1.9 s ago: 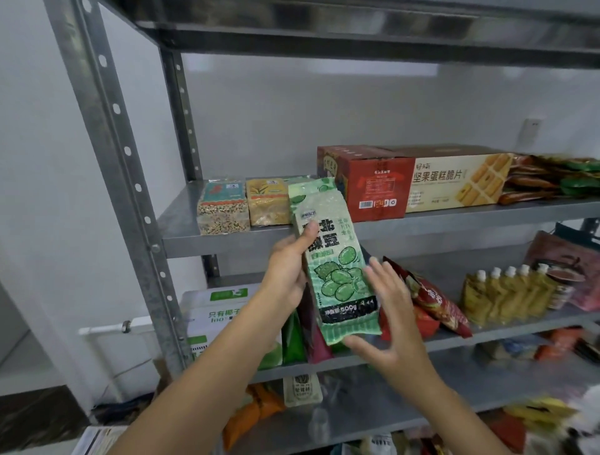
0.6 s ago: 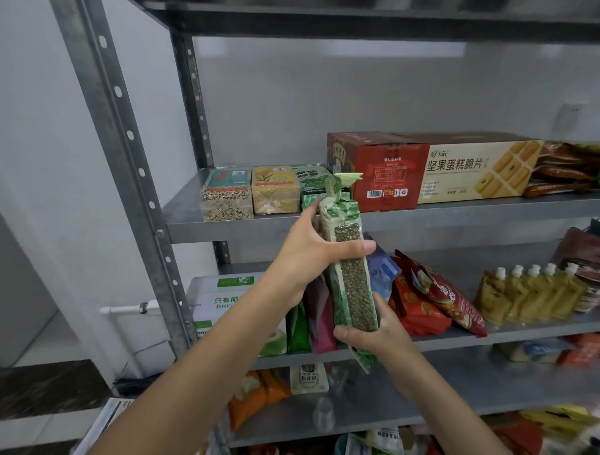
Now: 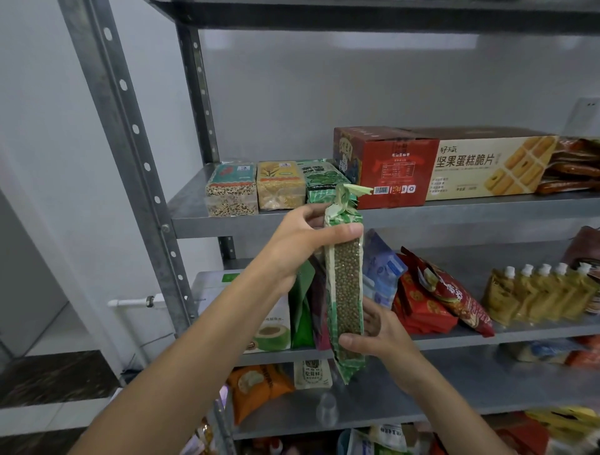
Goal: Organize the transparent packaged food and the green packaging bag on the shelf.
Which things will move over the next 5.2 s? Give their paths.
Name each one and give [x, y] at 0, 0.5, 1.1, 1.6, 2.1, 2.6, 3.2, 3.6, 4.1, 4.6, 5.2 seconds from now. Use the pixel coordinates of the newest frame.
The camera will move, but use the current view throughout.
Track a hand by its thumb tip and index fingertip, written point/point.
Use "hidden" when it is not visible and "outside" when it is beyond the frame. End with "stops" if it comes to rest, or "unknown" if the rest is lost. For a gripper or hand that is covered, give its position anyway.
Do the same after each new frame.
green mung bean bag: [346, 281] [333, 283] [335, 260] [336, 244] [321, 241] [306, 237] [295, 208] [279, 162] [283, 171] [275, 165] [275, 165]
green mung bean bag: [322, 177] [322, 177] [322, 177] [322, 177] [322, 177] [322, 177] [322, 177] [322, 177] [316, 169] [316, 184] [332, 266]
left hand: [360, 232]/[341, 211] [359, 225]/[331, 199] [321, 166]/[344, 189] [332, 213]/[328, 214] [307, 195]/[318, 208] [303, 196]/[306, 200] [287, 168]/[284, 181] [276, 128]/[264, 148] [301, 140]/[293, 144] [256, 112]/[267, 128] [340, 224]/[348, 233]
right hand: [336, 349]/[337, 306] [323, 354]/[331, 303] [339, 336]/[325, 304] [348, 305]/[335, 285] [326, 304]/[331, 277] [339, 261]/[338, 234] [325, 216]/[339, 256] [325, 207]/[319, 163] [323, 209]/[316, 169] [359, 225]/[338, 196] [369, 306]/[349, 272]

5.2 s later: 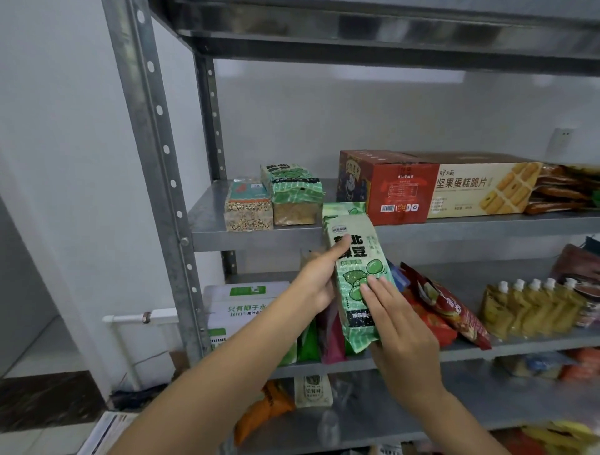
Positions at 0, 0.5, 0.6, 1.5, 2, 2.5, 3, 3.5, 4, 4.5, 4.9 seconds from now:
green mung bean bag: [357, 275] [366, 285] [361, 293] [372, 287] [389, 292] [384, 292] [371, 279] [377, 267] [388, 260] [370, 258] [380, 243]
left hand: [352, 239]/[358, 247] [354, 245]/[354, 250] [349, 241]/[346, 246] [381, 264]/[352, 248] [395, 266]/[370, 239] [384, 261]/[368, 238] [374, 252]/[357, 242] [364, 227]/[357, 229] [361, 213]/[369, 214] [359, 202]/[361, 210] [322, 156]/[311, 157]
right hand: [381, 316]/[363, 284] [364, 320]/[360, 307] [361, 327]/[361, 312] [346, 319]/[355, 301] [354, 325]/[355, 296] [359, 324]/[355, 297] [348, 315]/[371, 288] [369, 329]/[361, 301] [398, 284]/[353, 285] [371, 288]/[368, 274] [392, 265]/[369, 264]

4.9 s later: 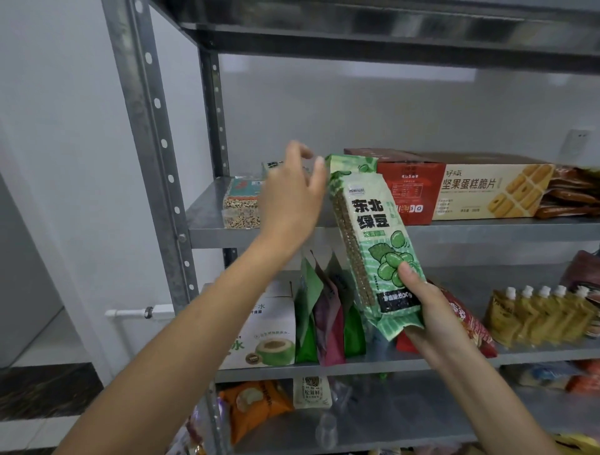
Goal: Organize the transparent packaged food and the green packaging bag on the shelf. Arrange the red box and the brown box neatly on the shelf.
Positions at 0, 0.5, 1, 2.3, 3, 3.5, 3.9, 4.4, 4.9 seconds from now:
green mung bean bag: [375, 246] [359, 235] [345, 209] [340, 199] stops
red box with lucky cat: [405, 187] [405, 187] [405, 187] [380, 171] [413, 191] [462, 186] [485, 231] [480, 246] [459, 256]
left hand: [322, 153]/[311, 155] [321, 178]/[313, 168] [320, 178]/[312, 167] [322, 184]/[313, 168] [322, 184]/[312, 167] [350, 186]/[341, 146] [363, 176]/[394, 196] [373, 191]/[394, 192] [355, 213]/[396, 223]
right hand: [391, 269]/[369, 267] [363, 236]/[359, 248] [344, 231]/[363, 236] [370, 178]/[406, 155] [402, 207]/[447, 182] [510, 171]/[529, 162] [561, 191]/[517, 192] [547, 213]/[491, 210] [518, 215]/[473, 218]

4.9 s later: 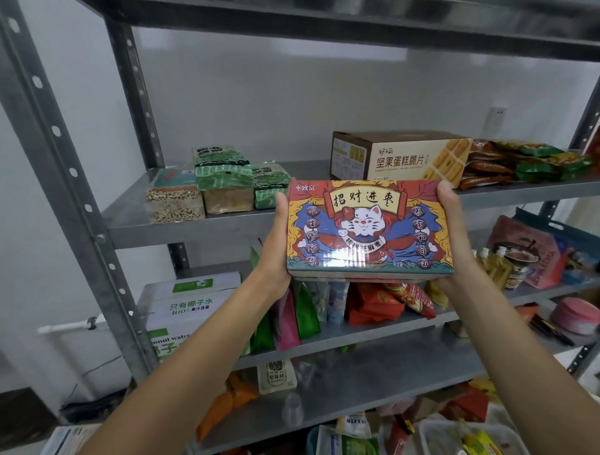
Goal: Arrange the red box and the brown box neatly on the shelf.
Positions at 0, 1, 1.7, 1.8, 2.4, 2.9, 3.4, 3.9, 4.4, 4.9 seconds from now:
red box with lucky cat: [368, 230] [410, 218] [379, 205] [375, 205] [381, 201] [395, 207] [441, 207] [442, 202] [417, 184] [418, 195]
left hand: [285, 196]/[327, 203] [379, 225]/[334, 188] [340, 204]/[309, 154] [336, 204]/[305, 155] [332, 193]/[309, 150] [334, 197]/[320, 163] [455, 211]/[423, 144] [417, 183]/[401, 122] [358, 174]/[346, 140] [384, 122]/[370, 128]
right hand: [433, 187]/[395, 192] [459, 189]/[451, 161] [411, 207]/[460, 147] [409, 206]/[457, 148] [454, 188]/[440, 160] [466, 191]/[441, 186] [476, 198]/[477, 187] [527, 188]/[489, 164] [481, 209]/[461, 178] [469, 186]/[453, 177]

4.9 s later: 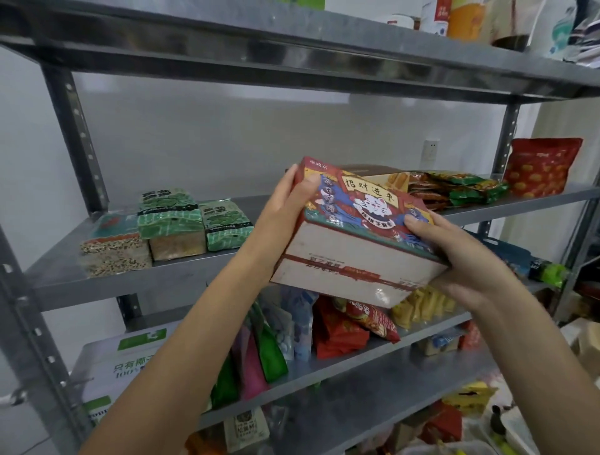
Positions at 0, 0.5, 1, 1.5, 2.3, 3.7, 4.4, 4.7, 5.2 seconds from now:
red box with lucky cat: [361, 233] [359, 255] [376, 209] [348, 243] [325, 213] [270, 205] [270, 204] [284, 203] [284, 203]
left hand: [321, 170]/[313, 172] [303, 193]/[318, 220] [319, 188]/[316, 172] [297, 231]/[290, 189] [272, 181]/[261, 162] [256, 244]/[242, 212] [247, 269]/[235, 238] [255, 260]/[237, 227] [323, 186]/[307, 151]
right hand: [404, 222]/[392, 212] [421, 202]/[382, 226] [443, 202]/[441, 175] [401, 298]/[401, 217] [341, 236]/[363, 200] [277, 214]/[278, 175] [278, 213]/[279, 176] [279, 213]/[282, 165] [384, 202]/[392, 169]

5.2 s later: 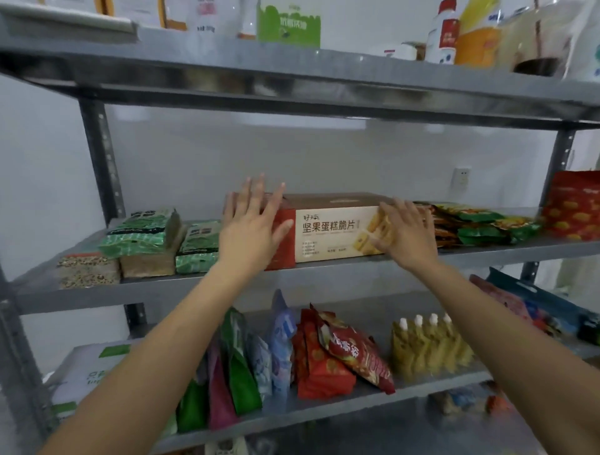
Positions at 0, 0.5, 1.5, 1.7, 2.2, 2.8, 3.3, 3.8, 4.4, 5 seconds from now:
brown and cream cake crisp box: [342, 227] [348, 224] [368, 231] [367, 233] [375, 238] [398, 247] [436, 264] [418, 277] [406, 280] [417, 276]
left hand: [290, 217]/[278, 181] [288, 227]/[275, 198] [306, 231]/[288, 223] [309, 239]/[295, 224] [348, 261]/[303, 230] [357, 267]/[326, 239] [376, 330]/[328, 241] [375, 332]/[326, 260] [357, 342]/[314, 256] [361, 334]/[316, 238]
right hand: [372, 236]/[384, 201] [348, 243]/[339, 196] [400, 218]/[435, 190] [398, 247]/[403, 228] [402, 262]/[405, 238] [449, 263]/[431, 236] [509, 285]/[470, 256] [484, 292]/[450, 267] [450, 337]/[461, 246] [476, 334]/[473, 243]

